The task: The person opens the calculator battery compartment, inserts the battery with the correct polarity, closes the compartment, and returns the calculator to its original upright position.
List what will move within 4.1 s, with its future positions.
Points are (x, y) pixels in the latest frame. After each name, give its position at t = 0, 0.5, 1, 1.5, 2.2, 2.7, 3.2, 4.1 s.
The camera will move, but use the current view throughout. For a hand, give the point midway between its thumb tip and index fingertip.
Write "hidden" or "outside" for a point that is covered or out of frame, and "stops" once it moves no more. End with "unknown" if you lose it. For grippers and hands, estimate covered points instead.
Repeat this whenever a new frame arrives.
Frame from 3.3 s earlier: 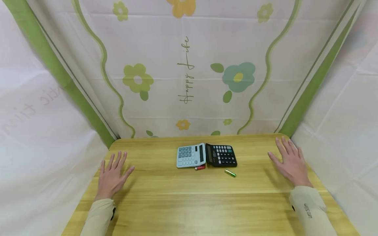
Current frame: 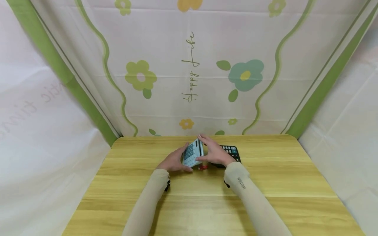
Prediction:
light blue calculator: (193, 153) (194, 152) (193, 151) (191, 151) (187, 151) (182, 151) (179, 152) (176, 156)
left hand: (190, 157) (193, 154) (190, 150) (186, 141) (182, 140) (177, 140) (171, 141) (163, 148)
right hand: (196, 148) (194, 147) (191, 147) (190, 151) (189, 152) (187, 153) (184, 157) (183, 161)

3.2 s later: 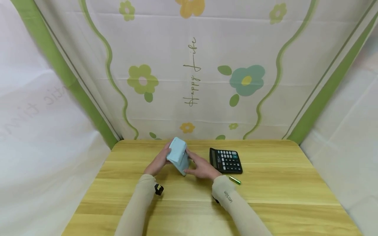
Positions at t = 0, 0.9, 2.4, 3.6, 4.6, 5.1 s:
light blue calculator: (179, 156) (176, 160) (176, 163) stops
left hand: (171, 145) (164, 151) (167, 160) (168, 160) (169, 157) (174, 156)
right hand: (185, 160) (183, 165) (185, 166) (185, 167) (186, 174) (187, 180)

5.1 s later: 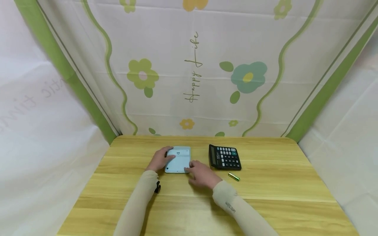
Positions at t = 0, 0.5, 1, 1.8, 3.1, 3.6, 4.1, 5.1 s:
light blue calculator: (178, 160) (179, 161) (181, 165) (184, 172) stops
light blue battery cover: (178, 151) (178, 151) (178, 151) (178, 151) (183, 165) stops
left hand: (173, 152) (175, 153) (176, 158) (179, 168) stops
right hand: (186, 176) (187, 178) (191, 181) (195, 189) (185, 169) stops

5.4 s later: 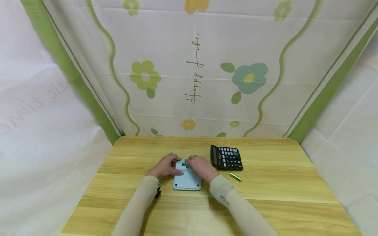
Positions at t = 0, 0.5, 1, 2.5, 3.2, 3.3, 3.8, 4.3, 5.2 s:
light blue battery cover: (187, 162) (186, 162) (186, 162) (201, 157) (212, 157) (213, 158) (217, 163) (219, 171) (220, 177)
right hand: (187, 165) (186, 166) (186, 166) (199, 158) (211, 159) (212, 160) (216, 165) (218, 173) (219, 181)

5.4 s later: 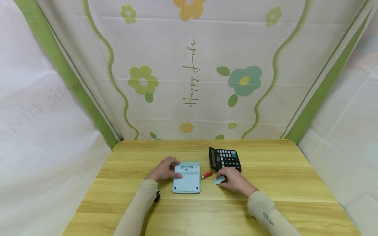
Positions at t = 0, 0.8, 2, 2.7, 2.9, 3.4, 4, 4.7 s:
red battery: (207, 175) (207, 175) (207, 175) (204, 175) (204, 175) (206, 170) (208, 162) (209, 156)
right hand: (218, 184) (219, 186) (210, 179) (205, 177) (205, 178) (204, 175) (205, 166) (209, 158)

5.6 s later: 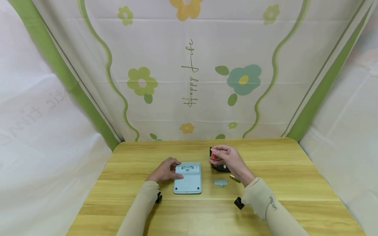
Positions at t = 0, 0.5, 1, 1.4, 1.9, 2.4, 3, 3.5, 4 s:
red battery: (213, 155) (212, 154) (196, 158) (189, 162) (188, 166) (186, 168) hidden hidden hidden
right hand: (212, 151) (212, 150) (191, 161) (184, 165) (184, 167) (182, 169) (184, 170) stops

